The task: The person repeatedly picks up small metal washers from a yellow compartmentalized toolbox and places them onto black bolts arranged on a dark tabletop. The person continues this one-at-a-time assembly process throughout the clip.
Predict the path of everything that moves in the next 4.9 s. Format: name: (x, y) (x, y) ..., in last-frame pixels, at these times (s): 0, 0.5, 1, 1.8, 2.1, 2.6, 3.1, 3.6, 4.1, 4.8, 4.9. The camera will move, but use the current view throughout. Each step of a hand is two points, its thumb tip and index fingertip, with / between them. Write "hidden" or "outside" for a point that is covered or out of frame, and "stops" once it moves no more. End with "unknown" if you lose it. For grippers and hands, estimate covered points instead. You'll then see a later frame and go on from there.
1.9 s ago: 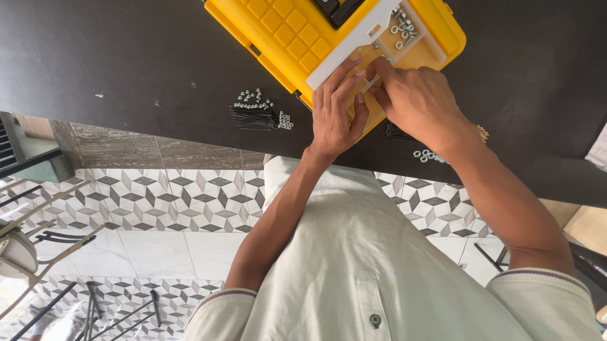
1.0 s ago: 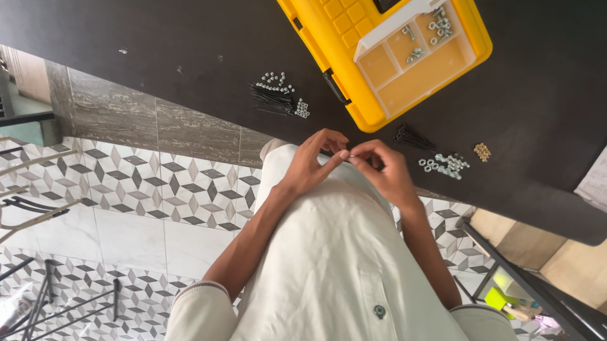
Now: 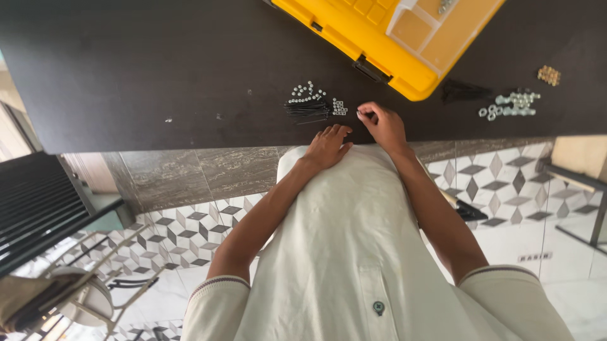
small silver nut: (358, 112) (352, 106) (350, 104) (349, 104) (350, 104) hidden hidden hidden hidden hidden hidden
small silver nut: hidden hidden hidden hidden hidden hidden hidden hidden hidden outside (479, 23)
left hand: (350, 145)/(348, 130) (344, 149)/(350, 135) (344, 148)/(349, 135) (345, 146)/(350, 133) (347, 144)/(351, 133) (366, 128)/(366, 124) outside outside outside (492, 1)/(475, 6) (492, 22)/(476, 24)
right hand: (359, 116)/(362, 110) (353, 109)/(356, 104) (351, 106)/(354, 104) (350, 106)/(352, 104) (352, 108)/(354, 102) (375, 120)/(371, 108) (488, 40)/(479, 48) (484, 5)/outside (479, 14)/(479, 8) (481, 18)/(484, 7) (479, 27)/(483, 17)

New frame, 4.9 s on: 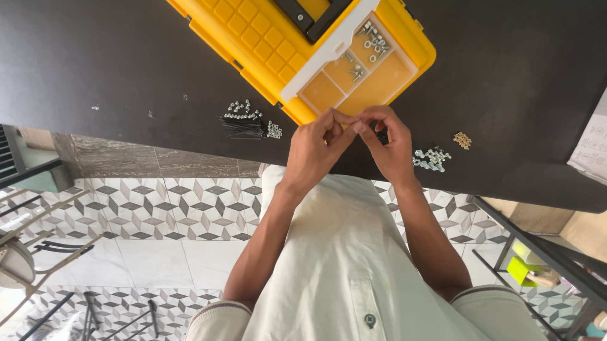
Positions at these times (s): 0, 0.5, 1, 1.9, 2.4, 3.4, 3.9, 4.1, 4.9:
small silver nut: (354, 123) (332, 186) (290, 196) (281, 144) stops
left hand: (358, 129)/(350, 125) (329, 189)/(330, 190) (289, 197)/(290, 200) (273, 181)/(273, 159) (277, 182)/(280, 156) stops
right hand: (357, 125)/(361, 116) (336, 195)/(336, 186) (292, 203)/(292, 194) (283, 146)/(287, 141) (279, 145)/(281, 144) (278, 146)/(280, 144) (279, 148)/(280, 144) stops

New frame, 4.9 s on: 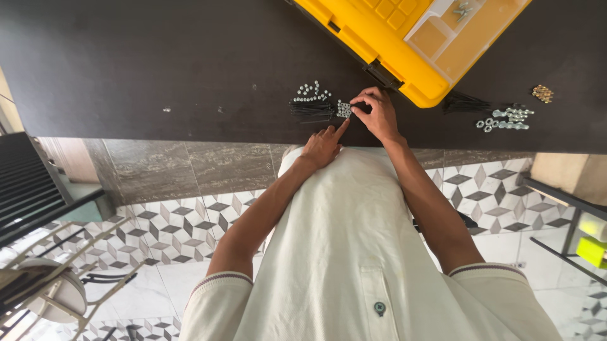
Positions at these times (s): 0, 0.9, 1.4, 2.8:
left hand: (339, 148)/(346, 119) (419, 92)/(418, 78) (468, 70)/(463, 17) (445, 114)/(446, 103)
right hand: (352, 110)/(353, 103) (448, 87)/(444, 82) outside (435, 123)/(435, 118)

